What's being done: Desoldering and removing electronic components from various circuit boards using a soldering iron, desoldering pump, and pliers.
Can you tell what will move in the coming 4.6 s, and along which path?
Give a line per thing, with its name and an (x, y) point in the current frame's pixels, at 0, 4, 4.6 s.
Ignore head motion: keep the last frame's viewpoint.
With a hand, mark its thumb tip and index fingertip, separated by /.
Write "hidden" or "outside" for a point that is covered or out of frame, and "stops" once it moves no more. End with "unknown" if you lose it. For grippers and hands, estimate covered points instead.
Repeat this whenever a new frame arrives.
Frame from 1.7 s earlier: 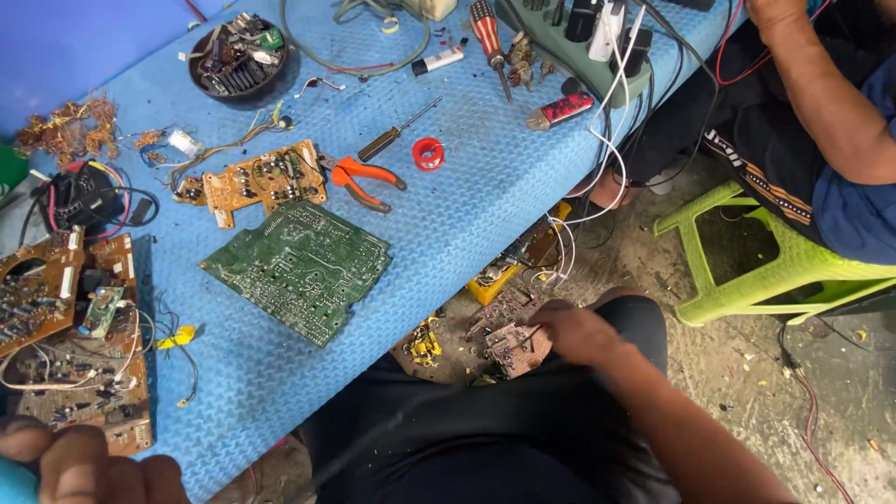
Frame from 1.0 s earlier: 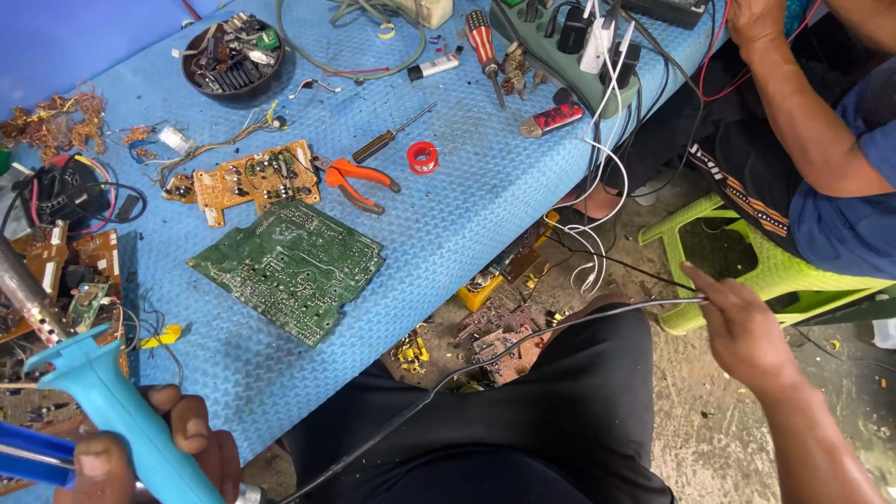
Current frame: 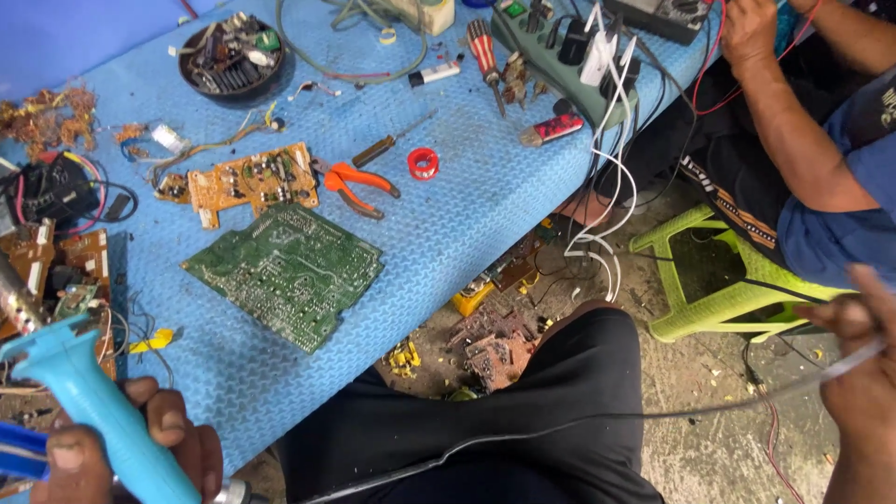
blue and silver desoldering pump: (31, 456) (148, 370) (52, 350)
left hand: (83, 426)/(158, 389) (251, 368)/(225, 346) (173, 337)/(142, 342)

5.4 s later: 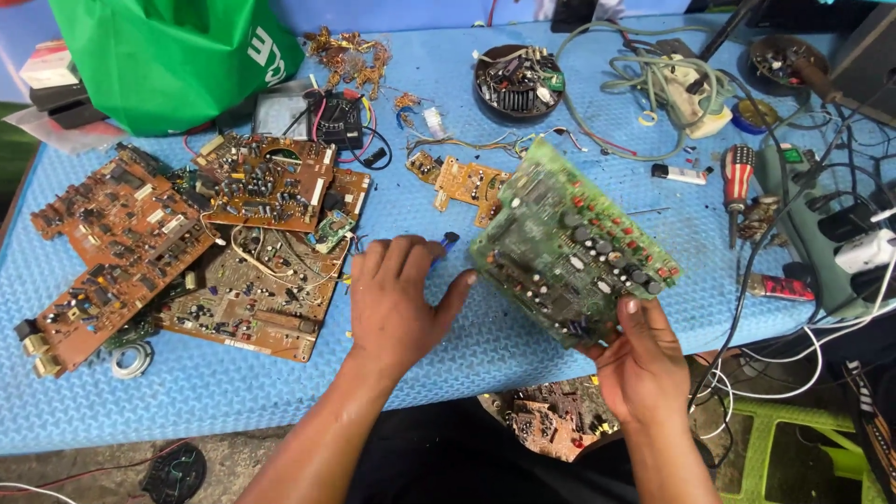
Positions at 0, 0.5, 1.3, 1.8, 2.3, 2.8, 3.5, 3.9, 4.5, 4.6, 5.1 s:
blue and silver desoldering pump: (438, 252) (405, 298) stops
green circuit board: (571, 249) (501, 275) (521, 301) (515, 296) (472, 242) (468, 237) stops
small black and metal electronic component: hidden hidden hidden hidden (592, 286) (591, 296) (554, 318) (534, 317) stops
left hand: (473, 276)/(441, 250) (500, 308)/(502, 281) (546, 335)/(547, 353) (530, 321)/(500, 338) (473, 246)/(456, 230) (458, 243)/(404, 211) (553, 334)/(559, 301) (526, 325)/(540, 299) stops
right hand: (628, 305)/(627, 312) (583, 316)/(600, 289) (585, 287)/(578, 257) (570, 300)/(574, 281) (607, 299)/(598, 274) (612, 310)/(600, 282) (573, 337)/(570, 316) (551, 345)/(552, 324) (544, 345)/(549, 324) stops

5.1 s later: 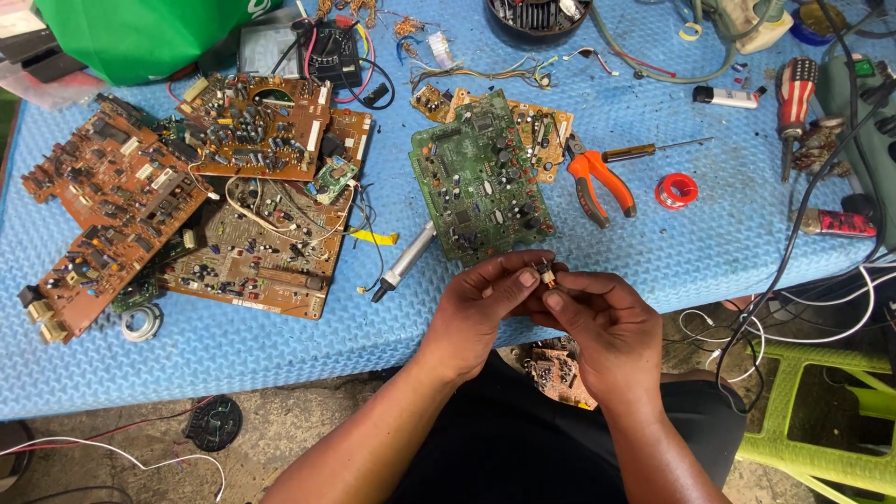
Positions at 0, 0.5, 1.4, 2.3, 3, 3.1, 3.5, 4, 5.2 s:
orange-handled needle-nose pliers: (589, 168) (589, 168) (581, 170) (657, 260) (579, 291) (578, 292) (573, 295) (572, 299) (572, 338)
small black and metal electronic component: (546, 273) (515, 251) (507, 251) (505, 248) (509, 264) (509, 266) (510, 269) (512, 269) (518, 289)
left hand: (535, 276)/(550, 252) (508, 259)/(522, 233) (506, 267)/(505, 241) (505, 265)/(511, 234) (514, 277)/(513, 250) (515, 279)/(515, 252) (519, 283)/(517, 258) (519, 286)/(519, 256) (511, 300)/(528, 279)
right hand: (555, 297)/(563, 276) (633, 256)/(644, 237) (584, 209)/(601, 152) (651, 274)/(633, 253) (591, 298)/(579, 252) (590, 300)/(577, 253) (586, 296)/(572, 255) (574, 311)/(568, 263) (553, 363)/(543, 307)

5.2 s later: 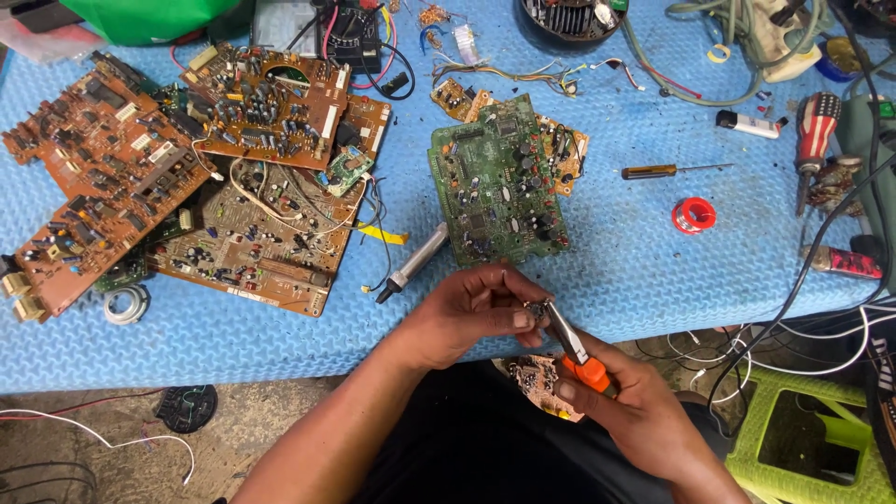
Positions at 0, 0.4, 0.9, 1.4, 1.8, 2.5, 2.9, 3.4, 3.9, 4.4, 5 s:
orange-handled needle-nose pliers: (587, 367) (591, 368) (642, 341) (641, 360) (633, 356) (623, 356) (625, 362) (608, 381) (605, 385) (628, 375) (618, 375)
small black and metal electronic component: (535, 311) (545, 303) (540, 289) (548, 298) (557, 303) (566, 314) (570, 323) (566, 325) (575, 330) (571, 326) (581, 329)
left hand: (528, 322)/(545, 301) (526, 307)/(550, 294) (527, 289)/(552, 283) (551, 319)/(546, 289) (565, 324)/(563, 294) (580, 336)/(566, 309) (584, 345)/(573, 318) (561, 344)/(552, 323) (560, 336)/(563, 318) (572, 344)/(561, 322) (585, 337)/(570, 335)
right hand: (560, 387)/(551, 327) (570, 385)/(550, 332) (608, 350)/(612, 312) (607, 360)/(610, 328) (616, 351)/(620, 298) (613, 344)/(617, 299) (613, 354)/(621, 306) (575, 387)/(583, 329) (566, 389)/(568, 340) (603, 365)/(624, 308) (594, 368)/(615, 310)

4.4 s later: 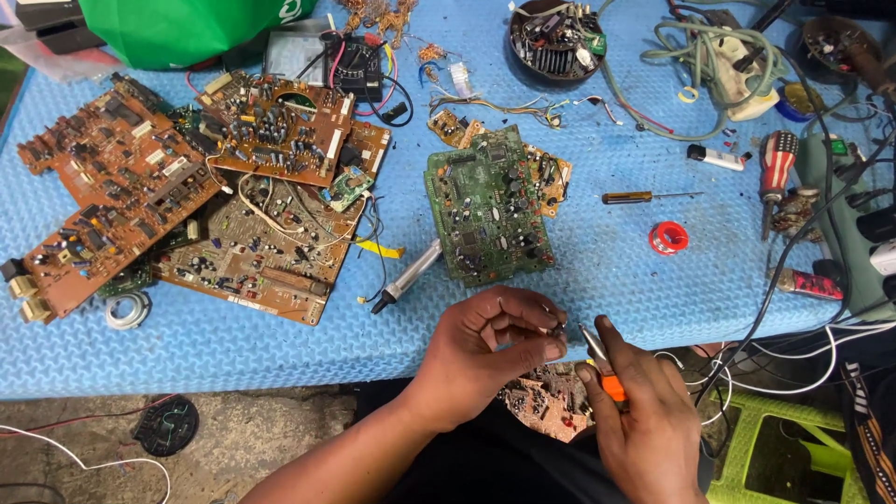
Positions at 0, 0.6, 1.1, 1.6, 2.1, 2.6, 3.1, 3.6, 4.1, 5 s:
orange-handled needle-nose pliers: (609, 381) (600, 381) (595, 389) (593, 392) (588, 414) (595, 427) (624, 395) (614, 392) (612, 388) (604, 399)
small black and metal electronic component: (556, 330) (564, 332) (565, 331) (558, 329) (551, 345) (548, 358) (543, 335) (552, 342) (552, 347) (542, 353)
left hand: (556, 347)/(546, 327) (568, 340)/(554, 337) (558, 336)/(562, 341) (567, 345)/(549, 324) (557, 365)/(565, 335) (547, 379)/(560, 349) (530, 338)/(541, 326) (541, 350)/(547, 330) (551, 364)/(547, 338) (548, 368)/(537, 350)
right hand: (586, 372)/(605, 317) (578, 376)/(597, 320) (569, 380)/(592, 324) (568, 385)/(584, 328) (552, 419)/(560, 360) (563, 445)/(550, 377) (595, 392)/(609, 331) (601, 382)/(604, 329) (608, 373)/(604, 327) (592, 394)/(590, 340)

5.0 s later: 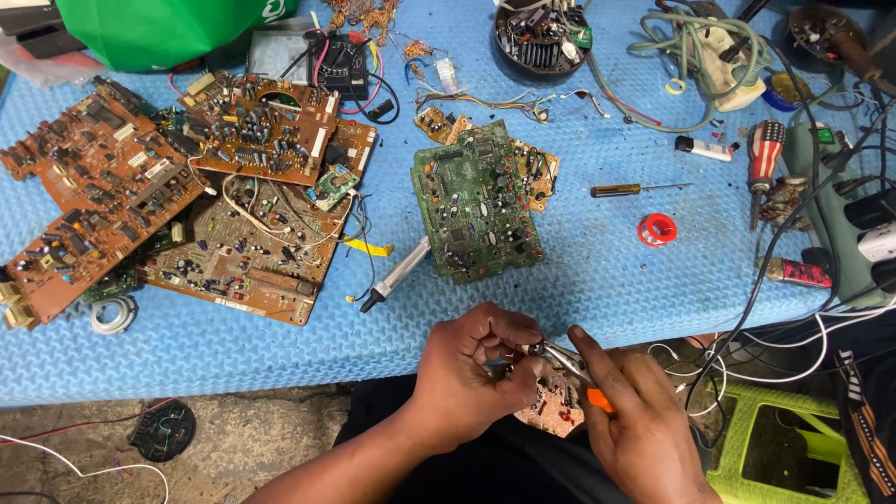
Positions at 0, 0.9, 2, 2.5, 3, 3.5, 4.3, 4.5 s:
orange-handled needle-nose pliers: (595, 393) (587, 403) (596, 387) (595, 384) (603, 382) (600, 385) (598, 386) (617, 377)
small black and metal electronic component: (532, 349) (554, 345) (540, 330) (545, 337) (546, 340) (540, 338) (536, 332) (523, 320)
left hand: (538, 363)/(526, 346) (542, 348)/(560, 334) (539, 349)/(521, 329) (549, 361)/(533, 345) (546, 362)/(532, 338) (544, 355)/(542, 335) (525, 340)/(537, 314) (518, 332)/(531, 303)
right hand: (584, 388)/(580, 334) (550, 406)/(561, 351) (577, 377)/(592, 321) (578, 367)/(590, 319) (601, 369)/(595, 324) (605, 387)/(586, 328) (567, 390)/(572, 340) (588, 376)/(605, 315)

